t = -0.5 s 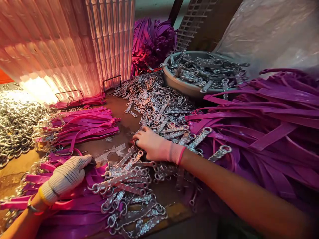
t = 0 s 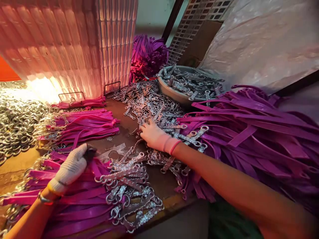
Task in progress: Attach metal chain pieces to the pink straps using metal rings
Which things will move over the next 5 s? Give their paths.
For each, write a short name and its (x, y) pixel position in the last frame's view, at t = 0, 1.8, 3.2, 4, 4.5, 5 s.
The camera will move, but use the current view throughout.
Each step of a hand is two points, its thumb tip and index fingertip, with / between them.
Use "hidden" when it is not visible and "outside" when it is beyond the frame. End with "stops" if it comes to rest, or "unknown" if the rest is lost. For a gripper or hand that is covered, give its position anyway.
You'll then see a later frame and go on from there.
small ring-handled pliers: (140, 131) hidden (115, 161) (100, 164) (98, 170) (135, 139)
pink strap: hidden hidden (95, 167) (84, 164) (84, 164) (86, 171)
metal chain piece: (136, 143) hidden (113, 174) hidden hidden (126, 162)

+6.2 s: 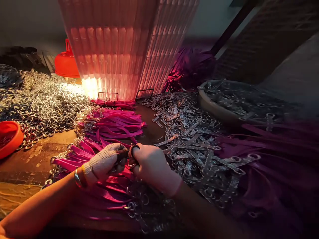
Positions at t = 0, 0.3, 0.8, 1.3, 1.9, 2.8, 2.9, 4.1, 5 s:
small ring-handled pliers: (133, 155) (148, 145) (149, 147) (128, 153) (142, 148) (157, 142) (158, 141) (140, 155) (130, 153)
pink strap: (120, 139) (134, 147) (130, 150) (120, 154) (103, 148) hidden hidden hidden hidden
metal chain piece: hidden (145, 167) (141, 174) hidden hidden (151, 167) (151, 167) hidden hidden
left hand: (128, 153)/(125, 157) (141, 134)/(137, 140) (131, 145)/(134, 146) (124, 147)/(119, 155) (118, 166)/(121, 166) (114, 143)/(120, 143) (121, 153)/(126, 147) (131, 144)/(135, 142) (129, 152)/(124, 159)
right hand: (136, 162)/(135, 159) (145, 146)/(145, 151) (150, 152)/(141, 146) (132, 156)/(128, 154) unknown

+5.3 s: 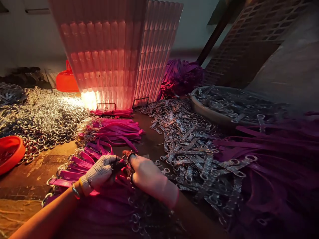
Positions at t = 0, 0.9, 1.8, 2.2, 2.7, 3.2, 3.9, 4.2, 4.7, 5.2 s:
small ring-handled pliers: (130, 165) (170, 145) (156, 138) (134, 162) (137, 169) (150, 157) (132, 163) (124, 167) (121, 175) (122, 178)
pink strap: (107, 145) (118, 164) hidden hidden hidden hidden hidden hidden hidden hidden
pink strap: hidden hidden hidden hidden hidden (129, 142) (104, 143) (100, 148) (100, 152) (102, 154)
metal chain piece: hidden hidden (156, 144) (133, 180) (131, 181) (143, 157) (131, 180) hidden hidden hidden
left hand: (123, 163)/(122, 170) (97, 141)/(102, 137) (127, 156)/(129, 156) (130, 165)/(132, 150) (134, 171)/(127, 176) (124, 147)/(125, 148) (121, 158)/(121, 161) (114, 160)/(110, 168) (114, 175)/(111, 183) (115, 185)/(118, 190)
right hand: (130, 167)/(125, 160) (172, 146)/(165, 145) (153, 140)/(145, 138) (130, 166)/(120, 156) (139, 174)/(137, 176) (147, 157)/(142, 158) (133, 166)/(122, 159) (131, 172)/(123, 170) (127, 176)/(123, 179) (128, 179)/(123, 180)

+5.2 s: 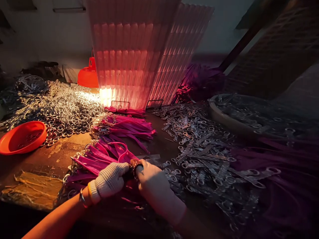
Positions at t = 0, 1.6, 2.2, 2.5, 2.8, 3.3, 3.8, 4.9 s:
small ring-handled pliers: (136, 170) (199, 152) (147, 165) (152, 165) (166, 162) (148, 156) (134, 161) (158, 174)
pink strap: (120, 145) (136, 170) hidden hidden hidden hidden hidden hidden
pink strap: hidden (144, 138) (144, 138) (144, 138) (148, 145) (134, 130) (123, 140) (134, 156)
metal chain piece: hidden (185, 157) (143, 176) (148, 169) (159, 158) (146, 166) hidden (152, 181)
left hand: (129, 175)/(131, 180) (136, 155)/(137, 151) (143, 159)/(137, 165) (148, 148)/(145, 153) (146, 137)/(150, 136) (139, 140)/(134, 147) (131, 153)/(127, 161) (108, 145)/(109, 140)
right hand: (142, 171)/(137, 172) (202, 155)/(194, 158) (151, 171)/(143, 168) (155, 167)/(151, 167) (168, 163)/(158, 158) (155, 162)/(146, 159) (140, 161)/(136, 164) (166, 177)/(163, 174)

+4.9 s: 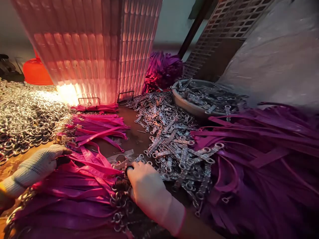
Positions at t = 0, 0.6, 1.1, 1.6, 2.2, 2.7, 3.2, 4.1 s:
small ring-handled pliers: (128, 177) (151, 149) (111, 165) (114, 164) (115, 165) (116, 171) (129, 165) (130, 152)
metal chain piece: hidden hidden (109, 173) (107, 173) (106, 166) (111, 184) (124, 162) (123, 161)
left hand: (68, 159)/(68, 152) (98, 149)/(103, 146) (103, 168)/(110, 155) unknown
right hand: (135, 178)/(133, 175) (153, 153)/(142, 150) (116, 172)/(101, 160) (112, 167)/(104, 155) (112, 167)/(103, 154) (118, 176)/(115, 178) (133, 167)/(129, 169) (135, 156)/(128, 155)

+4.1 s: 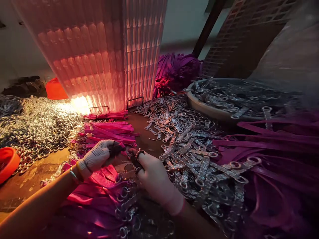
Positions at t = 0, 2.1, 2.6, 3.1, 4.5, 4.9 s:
small ring-handled pliers: (137, 161) (114, 184) (147, 178) (175, 162) (146, 160) (126, 160)
pink strap: (119, 151) (93, 159) (94, 172) (112, 182) hidden hidden
pink strap: hidden hidden hidden hidden (129, 138) (102, 145)
metal chain piece: (129, 171) hidden (137, 187) hidden hidden hidden
metal chain piece: hidden hidden hidden (167, 166) (138, 164) (120, 165)
left hand: (124, 148)/(123, 154) (107, 183)/(108, 190) (70, 159)/(75, 155) (102, 177)/(109, 169) (126, 140)/(130, 138) (115, 151)/(114, 155)
right hand: (142, 167)/(134, 165) (119, 191)/(118, 188) (151, 179)/(147, 174) (173, 164)/(164, 160) (145, 163)/(135, 158) (130, 165)/(124, 164)

